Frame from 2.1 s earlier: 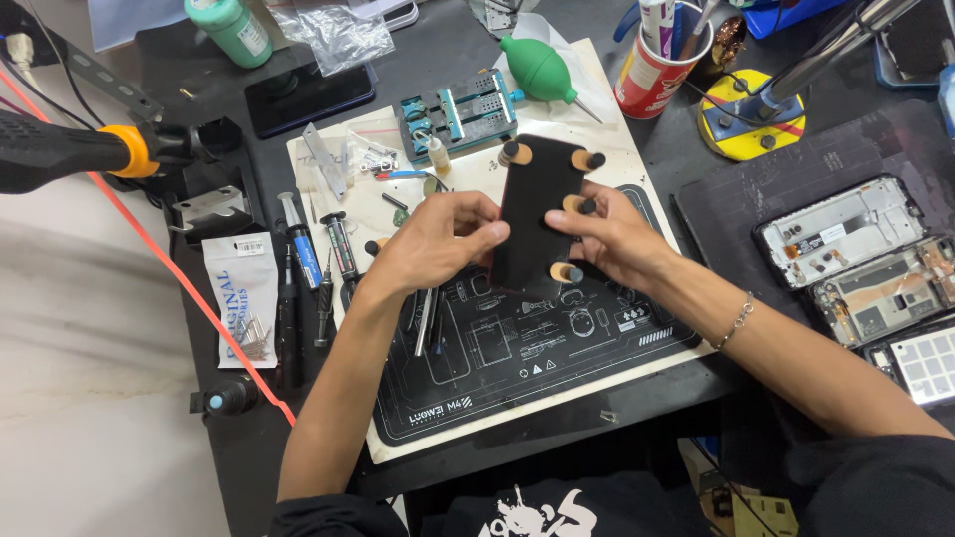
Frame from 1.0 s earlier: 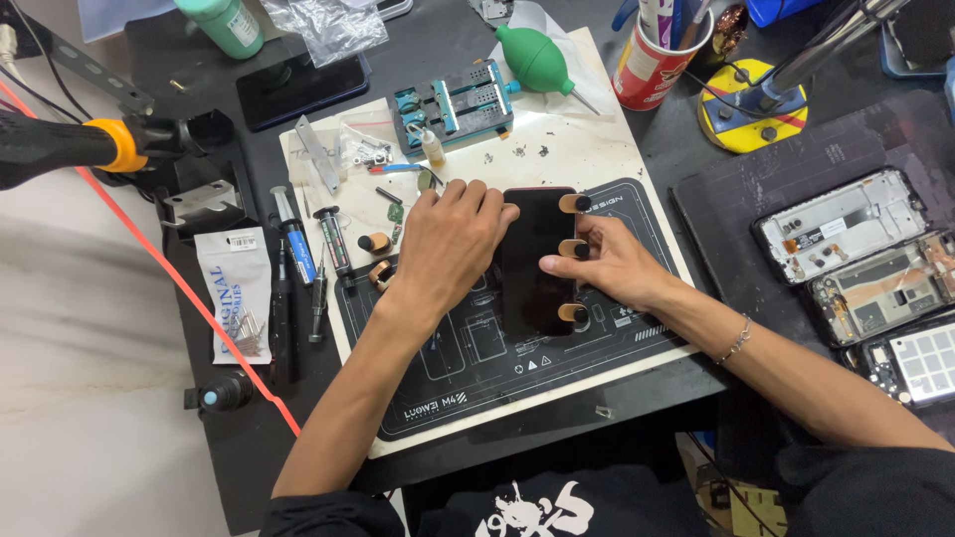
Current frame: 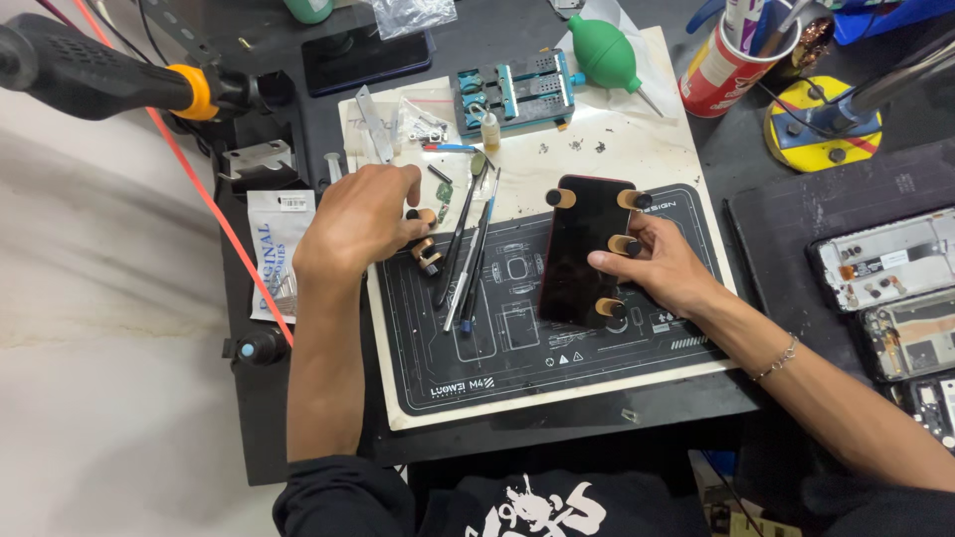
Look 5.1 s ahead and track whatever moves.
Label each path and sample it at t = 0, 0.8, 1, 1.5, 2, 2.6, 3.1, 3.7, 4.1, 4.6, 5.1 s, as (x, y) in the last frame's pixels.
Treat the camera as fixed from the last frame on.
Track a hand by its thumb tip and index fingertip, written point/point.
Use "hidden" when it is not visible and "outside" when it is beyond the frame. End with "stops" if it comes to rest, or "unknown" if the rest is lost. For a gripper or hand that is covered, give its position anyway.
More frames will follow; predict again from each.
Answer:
black smartphone with red edges: (586, 251) (614, 246) (633, 241) (623, 245) (626, 243) (635, 247) (627, 247) (615, 241) stops
tan screw clamp with black knob: (422, 218) (532, 205) (535, 204) (581, 228) (598, 226) stops
tan screw clamp with black knob: (561, 198) (596, 186) (628, 180) (600, 190) (609, 183) (622, 186) (609, 188) (591, 183) (591, 180) stops
left hand: (429, 223)/(404, 201) (532, 223)/(520, 201) (535, 223)/(520, 201) (570, 245)/(569, 220) (586, 245)/(585, 222) (593, 244)/(589, 218) (585, 250)/(582, 222) (576, 254)/(587, 230) (574, 249)/(585, 226) (588, 244)/(580, 214) (586, 217)/(556, 229)
right hand: (597, 260)/(601, 242) (619, 247)/(619, 219) (641, 249)/(620, 192) (619, 252)/(617, 217) (631, 245)/(627, 231) (646, 249)/(610, 200) (632, 247)/(624, 222) (615, 245)/(618, 218) (616, 243)/(617, 209) stops

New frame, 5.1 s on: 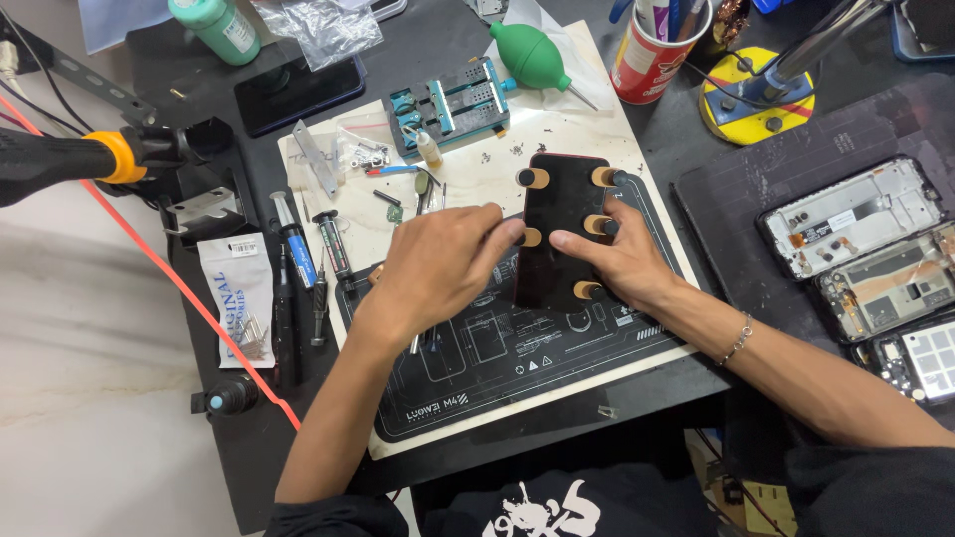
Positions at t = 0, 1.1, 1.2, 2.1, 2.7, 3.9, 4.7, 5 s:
left hand: (517, 226)/(494, 241) (530, 240)/(510, 229) (525, 244)/(507, 229) (531, 240)/(513, 227) (531, 242)/(510, 227) (529, 254)/(501, 235) stops

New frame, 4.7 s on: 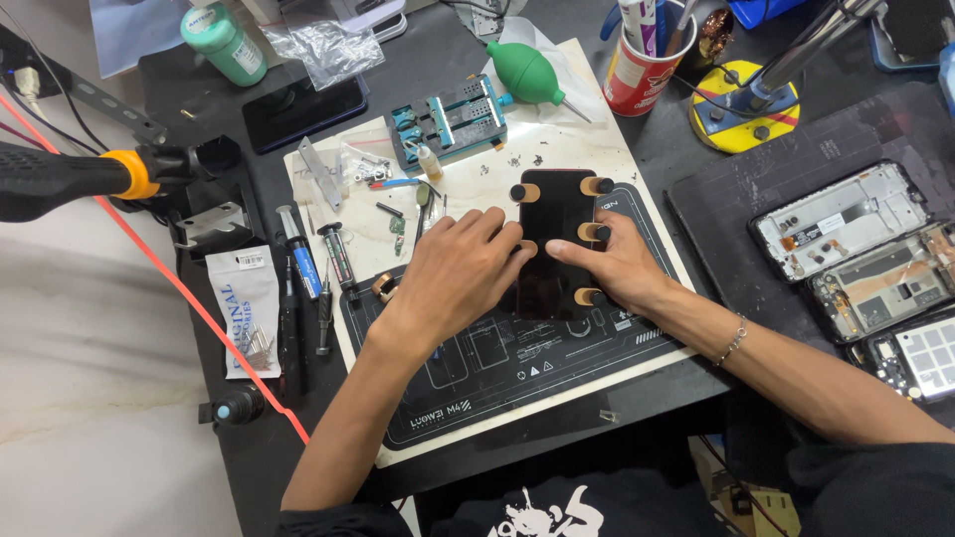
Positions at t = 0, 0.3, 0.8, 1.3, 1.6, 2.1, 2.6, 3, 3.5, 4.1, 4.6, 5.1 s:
right hand: (555, 247)/(552, 229) (556, 248)/(553, 230) (555, 250)/(553, 229) (554, 249)/(553, 231) (555, 249)/(555, 228) (554, 249)/(553, 230) (554, 251)/(554, 229) (555, 252)/(552, 230) (553, 252)/(552, 229) (555, 249)/(551, 224) (553, 248)/(555, 214) (553, 257)/(558, 211)

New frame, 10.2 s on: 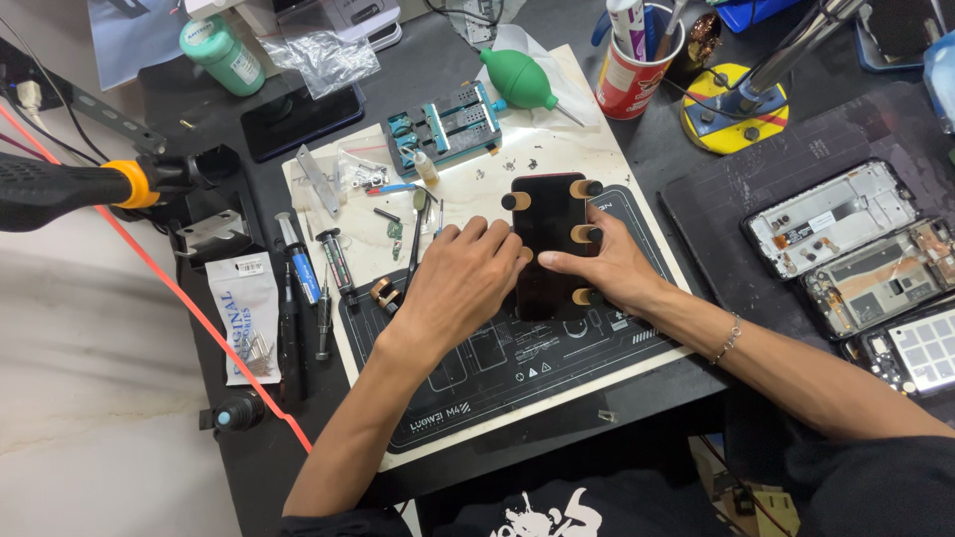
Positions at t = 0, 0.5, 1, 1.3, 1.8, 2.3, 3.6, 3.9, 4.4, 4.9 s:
right hand: (546, 260)/(553, 214) (546, 258)/(551, 210) (548, 258)/(559, 198) stops

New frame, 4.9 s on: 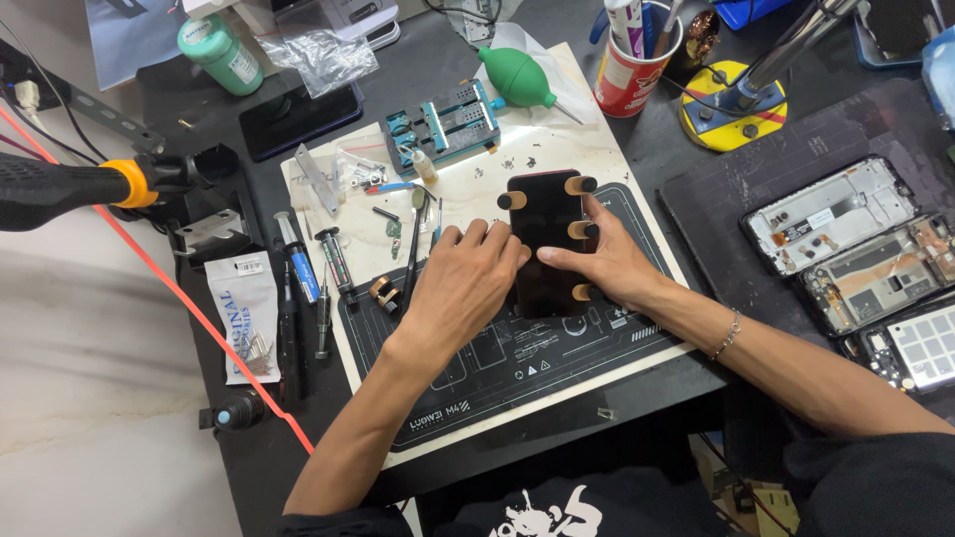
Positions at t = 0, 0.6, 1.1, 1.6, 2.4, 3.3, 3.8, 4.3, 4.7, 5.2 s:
tan screw clamp with black knob: (524, 252) (523, 250) (526, 250) (523, 254) (516, 277) (519, 255) (522, 250) (515, 252) (518, 264) (519, 253)
tan screw clamp with black knob: (512, 200) (514, 198) (516, 198) (514, 202) (504, 226) (511, 202) (514, 198) (512, 198) (509, 210) (519, 199)
left hand: (514, 258)/(499, 253) (523, 254)/(497, 255) (521, 256)/(502, 252) (516, 258)/(501, 257) (502, 236)/(478, 230) (519, 257)/(492, 259) (517, 262)/(496, 256) (499, 242)/(482, 242) (500, 246)/(476, 244) (390, 262)/(378, 251)
right hand: (544, 257)/(554, 194) (544, 256)/(556, 193) (546, 256)/(558, 192) (544, 260)/(555, 197) (539, 277)/(542, 220) (544, 262)/(555, 199) (551, 247)/(554, 196) (569, 259)/(557, 186) (562, 266)/(554, 195) (561, 255)/(562, 185)

